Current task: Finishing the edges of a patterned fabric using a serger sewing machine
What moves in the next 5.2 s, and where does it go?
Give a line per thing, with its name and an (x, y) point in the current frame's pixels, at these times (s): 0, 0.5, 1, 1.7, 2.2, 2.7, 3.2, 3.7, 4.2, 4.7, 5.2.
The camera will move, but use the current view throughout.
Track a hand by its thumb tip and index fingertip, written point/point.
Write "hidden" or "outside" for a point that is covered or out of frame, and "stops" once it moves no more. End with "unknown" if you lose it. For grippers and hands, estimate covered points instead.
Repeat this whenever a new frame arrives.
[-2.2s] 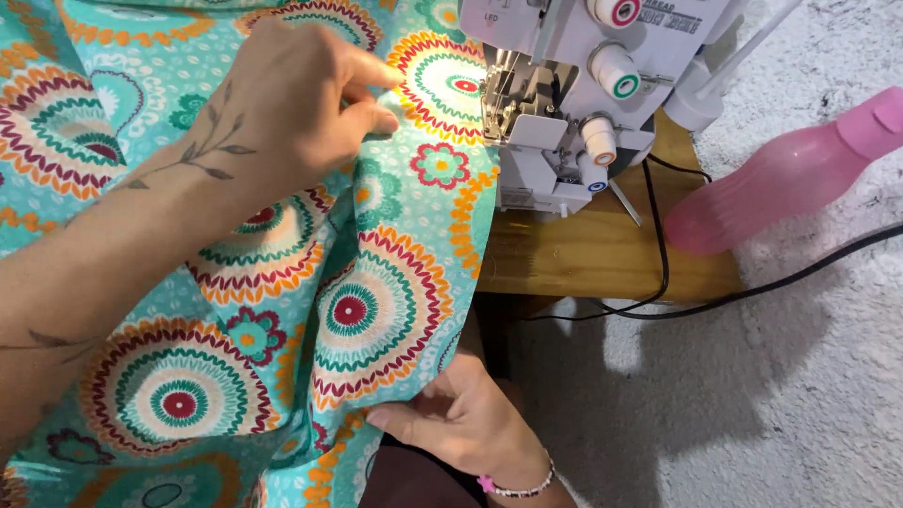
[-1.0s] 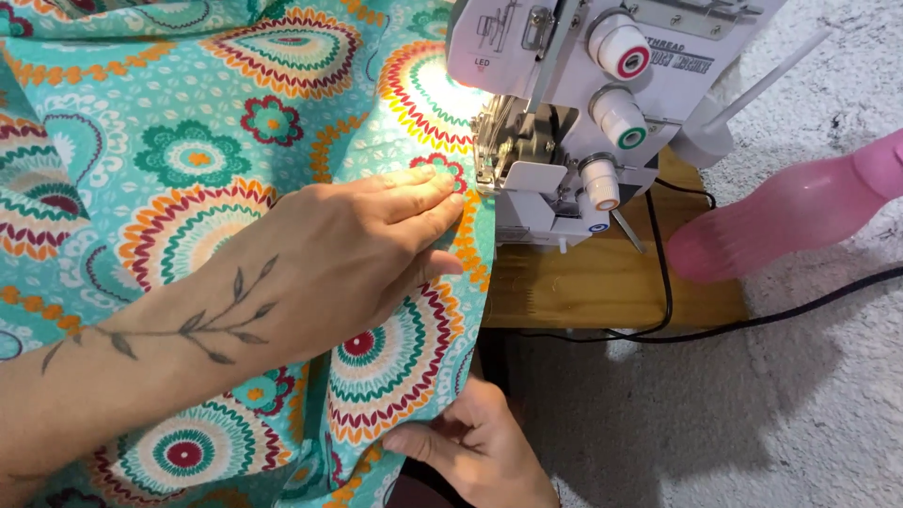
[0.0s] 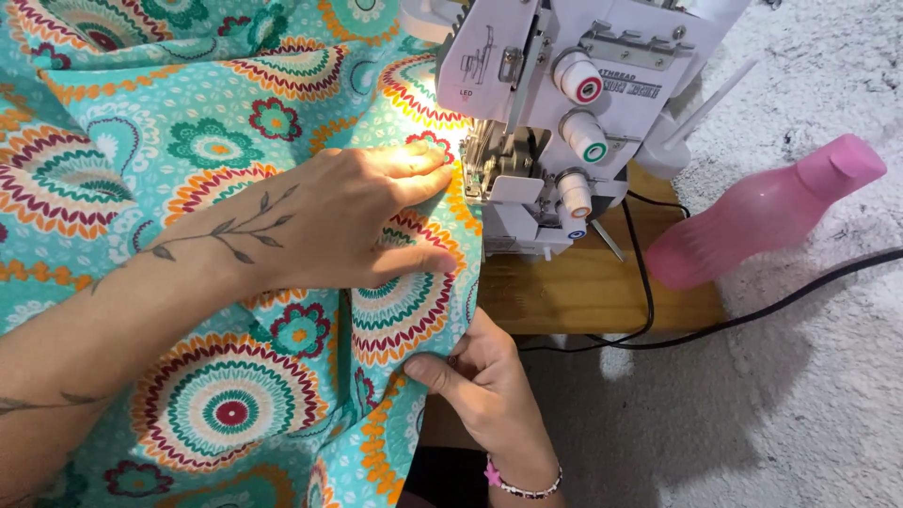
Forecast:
turquoise patterned fabric: (261, 310) (251, 289) (261, 274) (258, 269) (254, 292) (233, 318) (225, 281) (222, 259) (224, 275) (217, 279) (215, 257)
left hand: (451, 266)/(447, 182) (454, 241)/(409, 193) (458, 245)/(405, 177) (453, 218)/(435, 143) (417, 223)/(363, 160) (213, 129)/(254, 121) (444, 298)/(448, 226) (436, 262)/(450, 205) (442, 282)/(448, 232) (444, 283)/(454, 222) (448, 252)/(452, 198)
right hand: (410, 362)/(412, 308) (419, 334)/(418, 284) (438, 320)/(432, 275) (452, 311)/(441, 285) (429, 369)/(419, 316) (422, 416)/(417, 385) (404, 418)/(390, 392) (413, 386)/(394, 354) (425, 368)/(405, 341) (431, 350)/(410, 321) (433, 350)/(415, 315)

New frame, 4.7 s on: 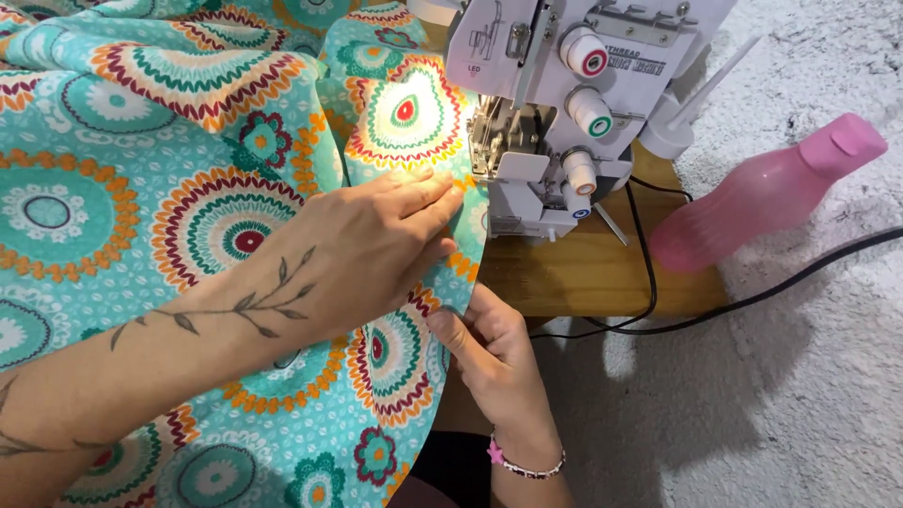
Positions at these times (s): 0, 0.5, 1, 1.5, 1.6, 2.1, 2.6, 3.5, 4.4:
turquoise patterned fabric: (233, 240) (231, 219) (232, 210) (238, 206) (242, 221) (244, 216) (244, 201) (241, 230) (254, 301)
left hand: (451, 249)/(461, 191) (455, 219)/(458, 169) (457, 196)/(447, 155) (451, 212)/(414, 226) (448, 237)/(426, 237) (445, 223)/(457, 187) (454, 196)/(439, 188) (407, 234)/(455, 187) (455, 204)/(441, 174)
right hand: (438, 314)/(417, 289) (440, 313)/(422, 283) (440, 312)/(426, 275) (453, 287)/(443, 248) (458, 282)/(447, 243) (443, 309)/(433, 276) (425, 323)/(420, 306) (451, 272)/(449, 275) (433, 307)/(427, 309)

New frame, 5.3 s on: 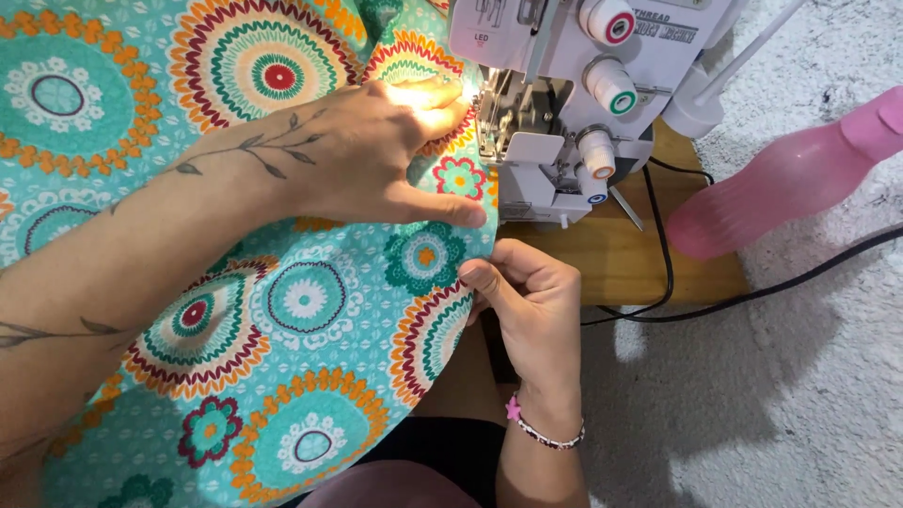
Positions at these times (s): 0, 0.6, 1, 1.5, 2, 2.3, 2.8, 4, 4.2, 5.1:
turquoise patterned fabric: (261, 275) (258, 284) (227, 228) (264, 317) (267, 289) (269, 275) (237, 177) (246, 203) (243, 202) (241, 158)
left hand: (478, 224)/(420, 158) (481, 209)/(447, 120) (455, 255)/(462, 214) (446, 229)/(472, 190) (450, 240)/(473, 186) (449, 220)/(474, 171) (470, 235)/(457, 213) (431, 231)/(437, 235) (425, 228)/(437, 223) (444, 216)/(445, 181)
right hand: (469, 263)/(465, 275) (400, 349)/(409, 335) (425, 404)/(427, 406) (432, 377)/(423, 350) (435, 355)/(424, 328) (436, 345)/(429, 317) (443, 314)/(435, 290) (450, 290)/(439, 278) (451, 289)/(437, 269) (468, 269)/(453, 268)

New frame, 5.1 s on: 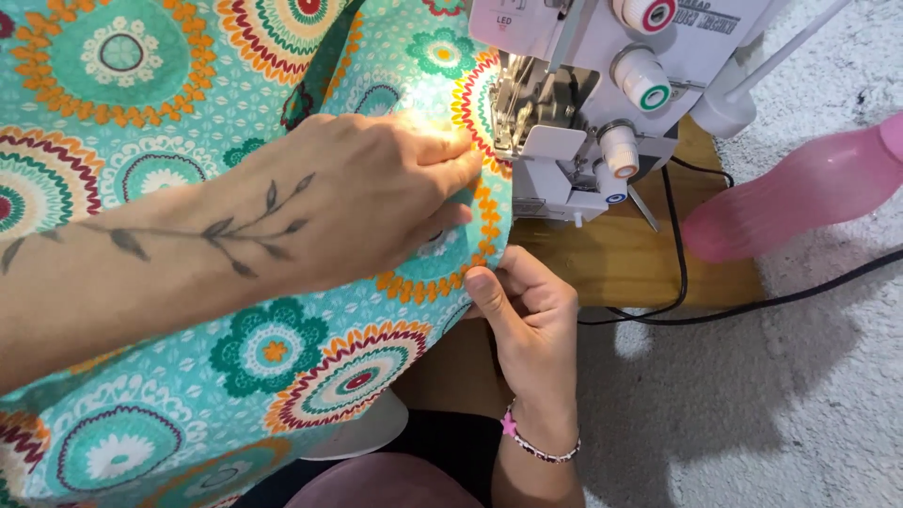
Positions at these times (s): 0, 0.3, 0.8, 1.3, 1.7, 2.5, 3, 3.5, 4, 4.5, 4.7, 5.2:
turquoise patterned fabric: (233, 148) (231, 174) (262, 305) (257, 163) (246, 146) (269, 307) (271, 285) (265, 268) (191, 267) (185, 255) (190, 264) (196, 191)
left hand: (451, 215)/(453, 176) (459, 257)/(471, 199) (464, 222)/(468, 171) (421, 257)/(435, 255) (449, 266)/(479, 195) (464, 216)/(456, 172) (467, 195)/(442, 167) (462, 176)/(461, 131) (296, 41)/outside outside (376, 62)/(361, 48) (434, 290)/(466, 223)
right hand: (475, 272)/(458, 269) (475, 270)/(458, 263) (459, 287)/(454, 269) (451, 294)/(447, 281) (465, 289)/(457, 281) (470, 275)/(463, 263) (476, 270)/(467, 258) (470, 271)/(465, 252) (452, 284)/(448, 269) (335, 472)/(330, 423) (369, 492)/(364, 455) (439, 389)/(416, 342)

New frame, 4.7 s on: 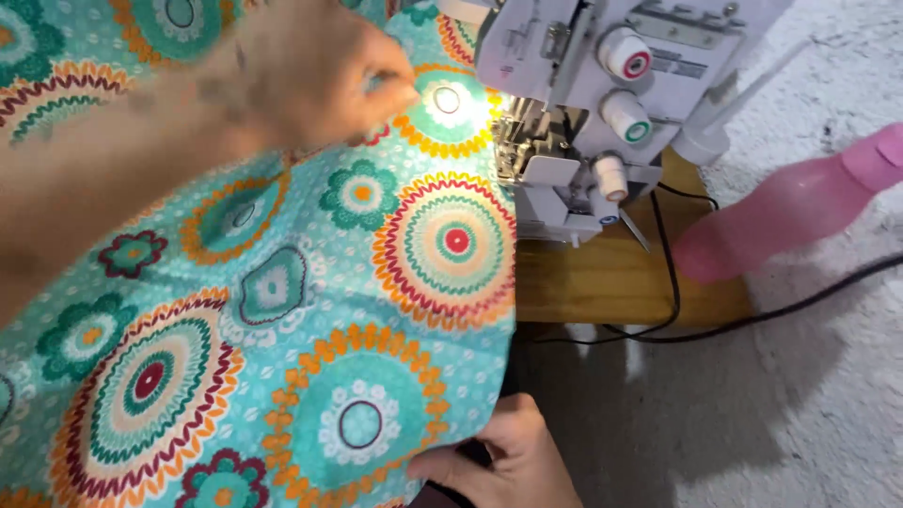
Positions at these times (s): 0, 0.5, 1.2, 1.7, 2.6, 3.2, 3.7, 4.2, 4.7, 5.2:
turquoise patterned fabric: (268, 261) (283, 202) (295, 171) (294, 152) (298, 150) (300, 253) (304, 249) (304, 222) stops
left hand: (408, 102)/(393, 91) (465, 282)/(490, 228) (468, 225)/(493, 190) (476, 199)/(484, 174) (469, 245)/(503, 193) (466, 223)/(493, 176) (443, 214)/(418, 235) (450, 205)/(494, 198) (445, 181)/(488, 172) (448, 153)/(482, 156)
right hand: (410, 452)/(404, 424) (468, 366)/(443, 334) (453, 329)/(443, 310) (456, 317)/(450, 305) (464, 297)/(454, 280) (467, 295)/(457, 272) (468, 294)/(458, 284) (469, 290)/(459, 279) (467, 288)/(459, 278) (462, 280)/(457, 283)

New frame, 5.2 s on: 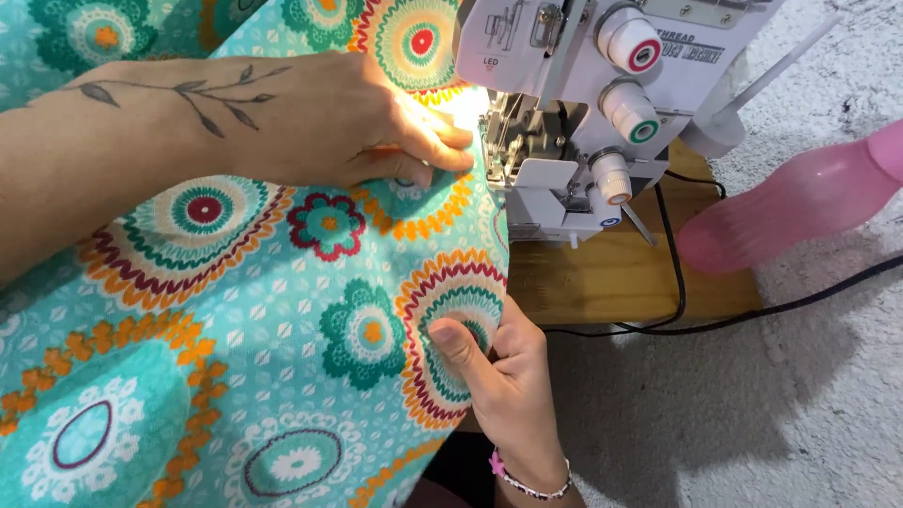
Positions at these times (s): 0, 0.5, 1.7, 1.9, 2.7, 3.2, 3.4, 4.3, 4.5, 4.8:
turquoise patterned fabric: (254, 261) (237, 240) (279, 319) (272, 300) (271, 274) (270, 274) (270, 273) (277, 265) (283, 265) (285, 271)
left hand: (418, 173)/(459, 173) (445, 422)/(450, 263) (372, 278)/(443, 213) (366, 276)/(442, 202) (372, 223)/(435, 161) (380, 202)/(439, 135) (381, 189)/(437, 124) (388, 150)/(445, 80) (388, 142)/(442, 71) (391, 144)/(423, 85)
right hand: (440, 324)/(437, 319) (435, 309)/(439, 262) (433, 331)/(427, 303) (432, 330)/(428, 292) (435, 315)/(435, 269) (437, 308)/(435, 273) (436, 307)/(437, 267) (443, 303)/(437, 263) (443, 303)/(444, 255) (443, 306)/(452, 248)

